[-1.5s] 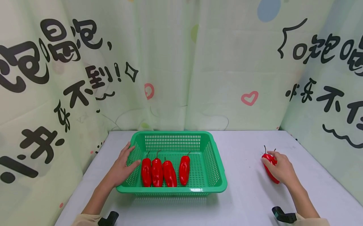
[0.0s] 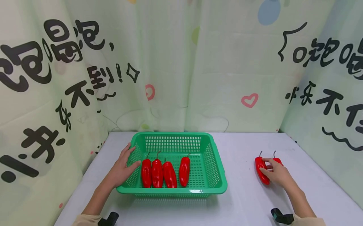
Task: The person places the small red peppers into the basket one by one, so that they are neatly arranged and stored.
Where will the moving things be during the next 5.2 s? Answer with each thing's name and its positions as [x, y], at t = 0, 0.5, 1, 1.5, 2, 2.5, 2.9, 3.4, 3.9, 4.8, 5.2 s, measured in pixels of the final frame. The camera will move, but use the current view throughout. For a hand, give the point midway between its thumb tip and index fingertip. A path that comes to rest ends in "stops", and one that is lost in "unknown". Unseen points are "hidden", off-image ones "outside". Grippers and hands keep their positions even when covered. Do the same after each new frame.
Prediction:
small red pepper: [262, 171] [260, 170] [261, 170] [259, 165] [255, 162] [251, 159] [247, 158] [242, 157] [234, 155] [220, 155] [213, 155]
right hand: [265, 164] [262, 163] [263, 163] [262, 159] [258, 155] [254, 153] [249, 152] [243, 151] [237, 148] [222, 149] [216, 150]

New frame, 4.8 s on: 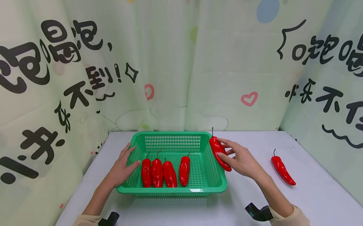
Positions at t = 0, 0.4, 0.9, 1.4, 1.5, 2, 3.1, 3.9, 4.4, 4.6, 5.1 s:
small red pepper: [220, 154] [212, 154] [207, 156] [201, 159] [200, 160] [197, 163] [190, 173] stops
right hand: [222, 148] [215, 149] [208, 150] [202, 153] [201, 154] [198, 157] [192, 166] [195, 159] [201, 157] [204, 156] [213, 152]

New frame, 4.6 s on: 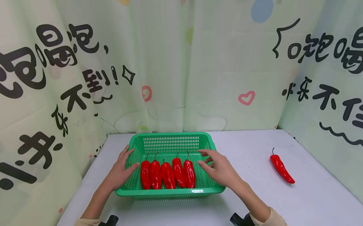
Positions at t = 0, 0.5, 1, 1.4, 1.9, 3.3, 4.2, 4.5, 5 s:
right hand: [203, 156] [211, 153] [221, 153] [225, 154] [231, 154] [252, 151] [266, 154] [270, 153] [276, 151]

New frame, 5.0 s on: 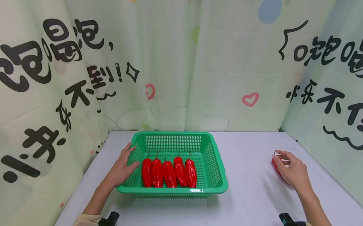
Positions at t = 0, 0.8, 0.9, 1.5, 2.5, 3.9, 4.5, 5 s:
small red pepper: [280, 171] [280, 171] [280, 171] [282, 171] [282, 171] [275, 171] [274, 167] [267, 163]
right hand: [278, 153] [282, 156] [282, 157] [281, 161] [281, 163] [276, 163] [274, 160] [269, 157]

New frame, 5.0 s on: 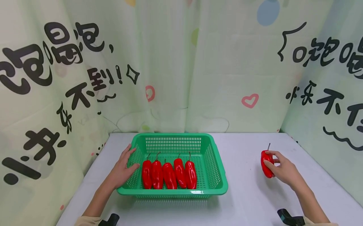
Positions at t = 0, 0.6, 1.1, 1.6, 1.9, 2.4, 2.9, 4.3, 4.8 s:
small red pepper: [267, 164] [260, 161] [254, 160] [246, 159] [240, 159] [229, 160] [224, 160] [202, 174] [202, 174]
right hand: [269, 158] [261, 156] [255, 154] [247, 154] [241, 153] [231, 154] [225, 154] [217, 155] [219, 156]

